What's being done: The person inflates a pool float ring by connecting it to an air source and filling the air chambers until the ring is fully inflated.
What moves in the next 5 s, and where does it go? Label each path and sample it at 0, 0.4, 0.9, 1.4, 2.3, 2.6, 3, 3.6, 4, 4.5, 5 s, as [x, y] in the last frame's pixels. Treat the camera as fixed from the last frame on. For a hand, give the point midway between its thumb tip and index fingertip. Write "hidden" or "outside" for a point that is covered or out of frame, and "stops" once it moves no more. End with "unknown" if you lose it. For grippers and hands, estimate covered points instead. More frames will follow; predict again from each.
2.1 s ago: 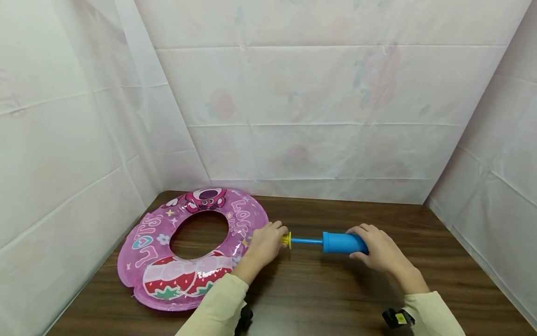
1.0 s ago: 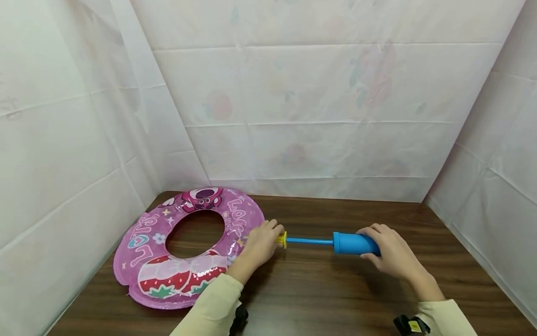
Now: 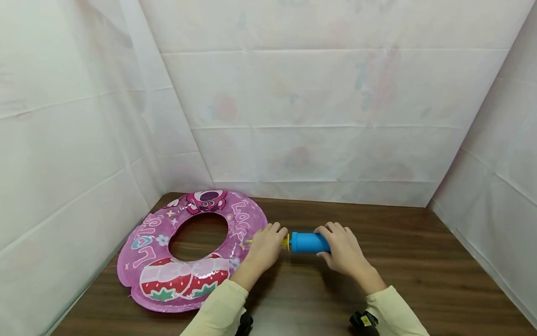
blue hand pump with yellow nozzle: [302, 243] [316, 245] [340, 252] [341, 252] [297, 247] [301, 245] [322, 248] [348, 254] [341, 252] [317, 246] [297, 250]
right hand: [309, 245] [324, 248] [351, 256] [351, 256] [304, 250] [310, 247] [332, 252] [361, 258] [354, 255] [324, 249] [302, 254]

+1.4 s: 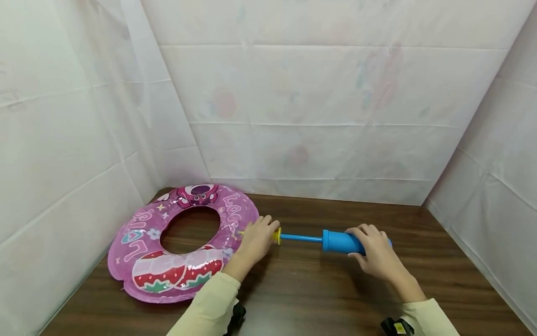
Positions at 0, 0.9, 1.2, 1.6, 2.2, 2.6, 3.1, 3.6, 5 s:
blue hand pump with yellow nozzle: [331, 241] [289, 238] [293, 235] [313, 238] [337, 243] [331, 241] [308, 236] [289, 240] [309, 237]
right hand: [341, 244] [296, 240] [301, 238] [323, 241] [350, 246] [343, 243] [315, 239] [294, 244] [320, 240]

